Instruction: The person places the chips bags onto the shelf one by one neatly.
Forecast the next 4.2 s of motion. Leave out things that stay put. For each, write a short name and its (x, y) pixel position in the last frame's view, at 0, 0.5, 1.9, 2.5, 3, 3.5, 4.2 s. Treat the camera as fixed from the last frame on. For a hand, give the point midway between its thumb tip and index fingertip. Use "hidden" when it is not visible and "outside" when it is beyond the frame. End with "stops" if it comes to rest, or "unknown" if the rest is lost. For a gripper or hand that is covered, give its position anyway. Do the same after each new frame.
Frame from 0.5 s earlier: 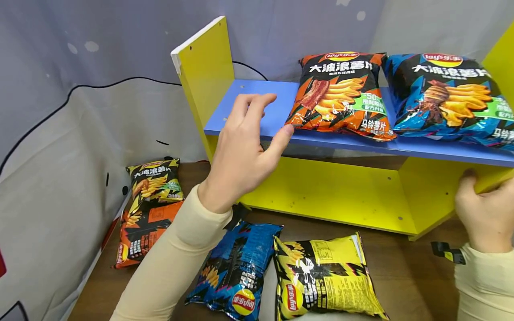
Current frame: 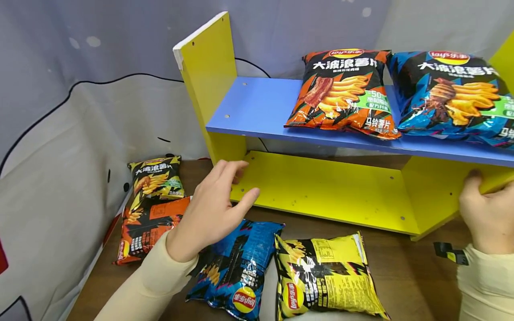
blue and black chips bag: (236, 266) (235, 263) (240, 263) (238, 232) (250, 228) (243, 247) (244, 253)
left hand: (254, 177) (234, 224) (229, 234) (225, 216) (238, 224) (244, 251) (238, 255)

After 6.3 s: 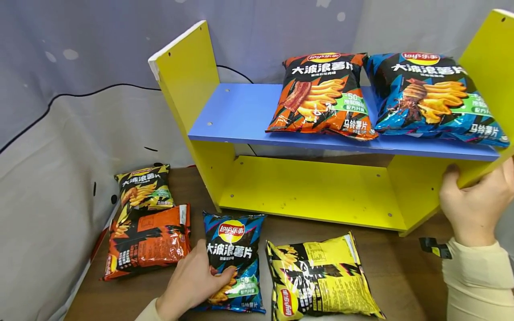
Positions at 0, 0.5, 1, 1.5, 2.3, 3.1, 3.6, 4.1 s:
blue and black chips bag: (230, 262) (230, 263) (216, 245) (195, 174) (227, 75) (233, 96) stops
left hand: (225, 257) (221, 254) (204, 240) (176, 179) (211, 56) (232, 74) (227, 75) (228, 87)

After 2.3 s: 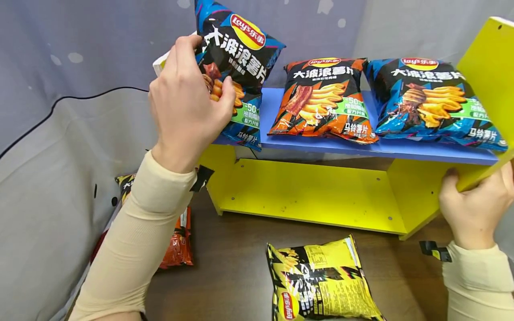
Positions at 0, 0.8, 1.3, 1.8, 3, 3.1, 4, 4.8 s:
blue and black chips bag: (230, 78) (235, 100) stops
yellow and black chips bag: (320, 281) (320, 281) (320, 281) (320, 281) (320, 281) (318, 279) (319, 287) (308, 265)
left hand: (215, 61) (234, 78) (230, 78) (232, 90) (302, 244) (303, 249) (305, 269) (287, 259)

